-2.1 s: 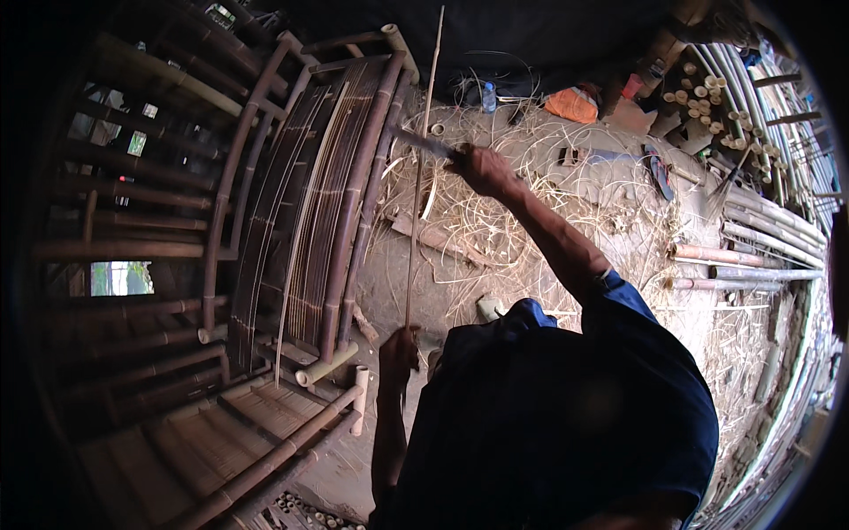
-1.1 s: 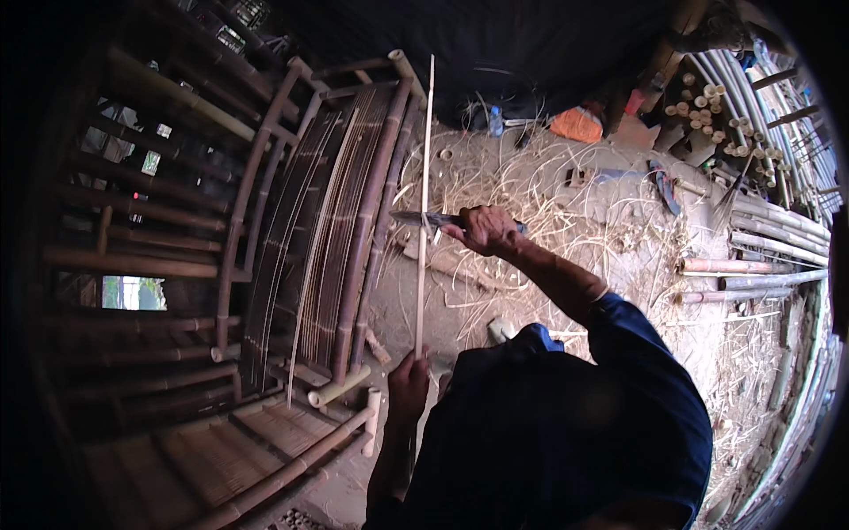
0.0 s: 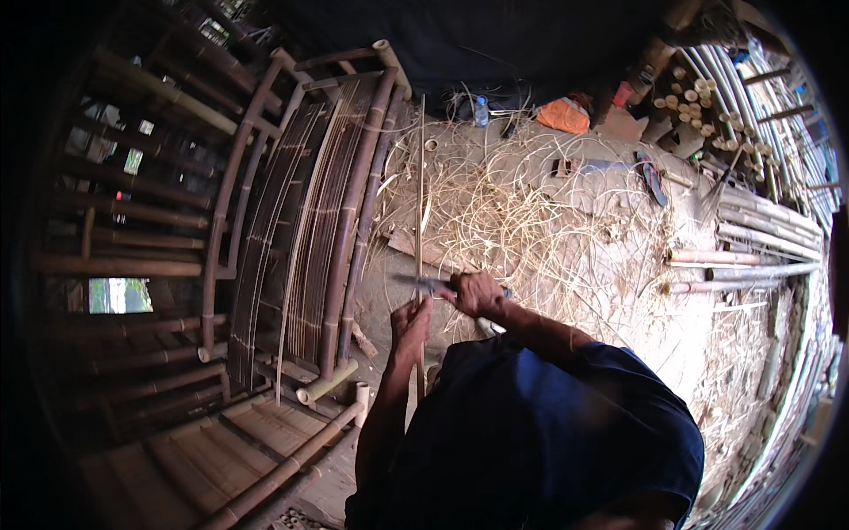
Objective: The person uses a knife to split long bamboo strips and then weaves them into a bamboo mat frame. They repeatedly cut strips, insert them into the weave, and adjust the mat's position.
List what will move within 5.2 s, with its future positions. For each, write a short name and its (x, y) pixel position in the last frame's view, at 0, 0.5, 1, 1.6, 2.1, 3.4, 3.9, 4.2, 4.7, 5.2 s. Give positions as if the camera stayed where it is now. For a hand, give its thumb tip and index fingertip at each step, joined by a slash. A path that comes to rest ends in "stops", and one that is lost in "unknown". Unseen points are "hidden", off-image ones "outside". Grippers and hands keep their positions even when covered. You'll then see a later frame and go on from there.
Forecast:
large dark-handled knife: (443, 285) (435, 189) (496, 113) (415, 231) (461, 122) (470, 153) (428, 254) (408, 250) (376, 172) (327, 221)
long thin bamboo strip: (421, 252) (380, 235) (453, 244) (405, 224) (424, 245) (439, 285) (404, 279) (390, 281) (342, 267) hidden
left hand: (429, 301)/(430, 306) (399, 392)/(399, 379) (402, 456)/(405, 458) (407, 277)/(418, 267) (415, 355)/(420, 346) (416, 383)/(411, 366) (410, 364)/(416, 354) (397, 366)/(402, 359) (348, 360)/(351, 348) (162, 335)/(169, 326)
right hand: (438, 292)/(460, 288) (433, 199)/(466, 188) (485, 88)/(484, 106) (413, 250)/(432, 216) (467, 134)/(499, 141) (465, 162)/(488, 169) (428, 271)/(453, 262) (405, 267)/(428, 258) (367, 180)/(382, 183) (331, 238)/(348, 244)

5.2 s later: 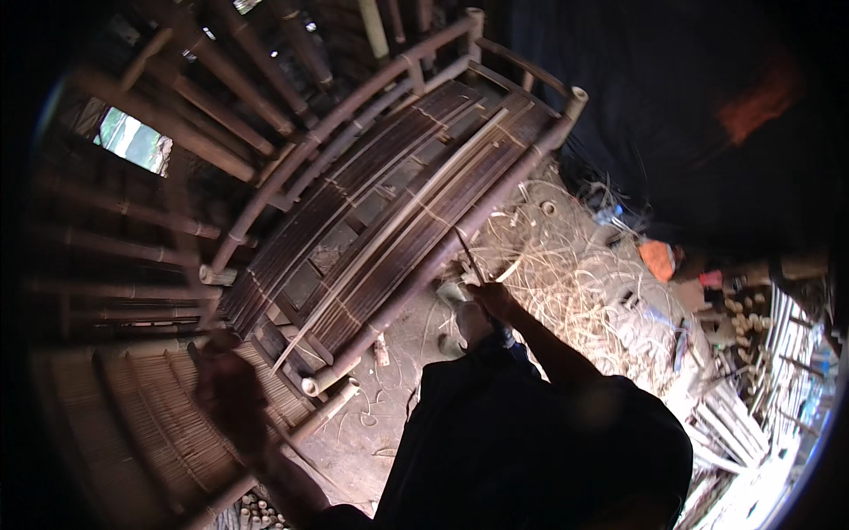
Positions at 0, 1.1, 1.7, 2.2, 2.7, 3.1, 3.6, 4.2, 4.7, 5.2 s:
large dark-handled knife: (474, 262) (540, 393) (565, 423) (600, 406) (603, 498) (605, 483) (623, 484) (622, 422) (664, 443) (683, 403)
long thin bamboo strip: hidden (301, 307) (623, 469) outside outside outside outside outside (589, 473) (683, 409)
left hand: (237, 361)/(248, 340) (177, 181)/(212, 160) unknown
right hand: (469, 285)/(482, 302) (546, 378)/(546, 380) (558, 421)/(557, 427) (588, 436)/(599, 421) (592, 512)/(617, 495) (595, 501)/(616, 484) (604, 507)/(627, 488) (611, 425)/(604, 425) (651, 460)/(647, 437) (634, 427)/(634, 407)

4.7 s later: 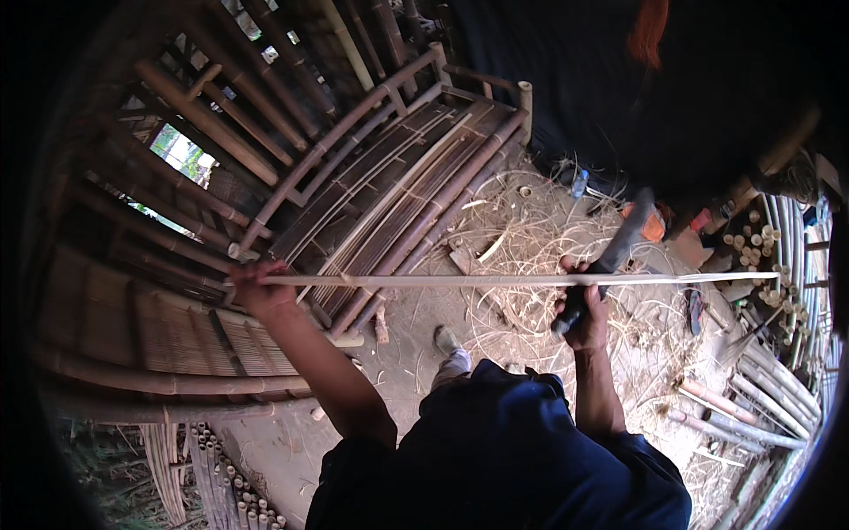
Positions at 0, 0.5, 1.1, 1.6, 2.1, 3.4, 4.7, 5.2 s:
large dark-handled knife: (606, 261) (601, 208) (537, 296) (494, 291) (470, 274) (456, 288) (502, 295) (508, 274)
long thin bamboo strip: (497, 280) (607, 217) (441, 199) (448, 232) (452, 257) (444, 267) (444, 264) (445, 191)
left hand: (229, 267)/(246, 277) (611, 244)/(564, 145) (423, 172)/(425, 206) (422, 215)/(430, 234) (415, 235)/(429, 244) (394, 239)/(408, 250) (377, 243)/(388, 256) (384, 133)/(405, 124)
right hand: (597, 284)/(583, 264) (542, 234)/(546, 228) (532, 320)/(541, 311) (495, 308)/(501, 303) (476, 290)/(480, 288) (470, 296)/(474, 292) (489, 292)/(491, 302) (503, 303)/(506, 298)

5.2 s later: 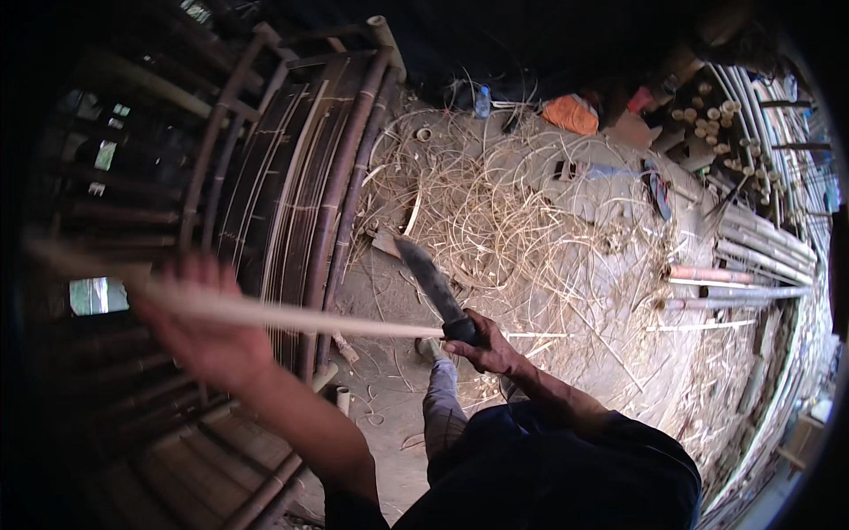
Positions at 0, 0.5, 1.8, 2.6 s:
large dark-handled knife: (440, 298) (370, 241) (353, 356) (375, 329)
long thin bamboo strip: (285, 318) (343, 236) (318, 360) (303, 319)
left hand: (158, 311)/(174, 266) (414, 389)/(422, 383) (362, 443)/(372, 429) (343, 433)/(349, 432)
right hand: (448, 346)/(450, 324) (361, 284)/(371, 267) (385, 350)/(381, 339) (376, 359)/(381, 356)

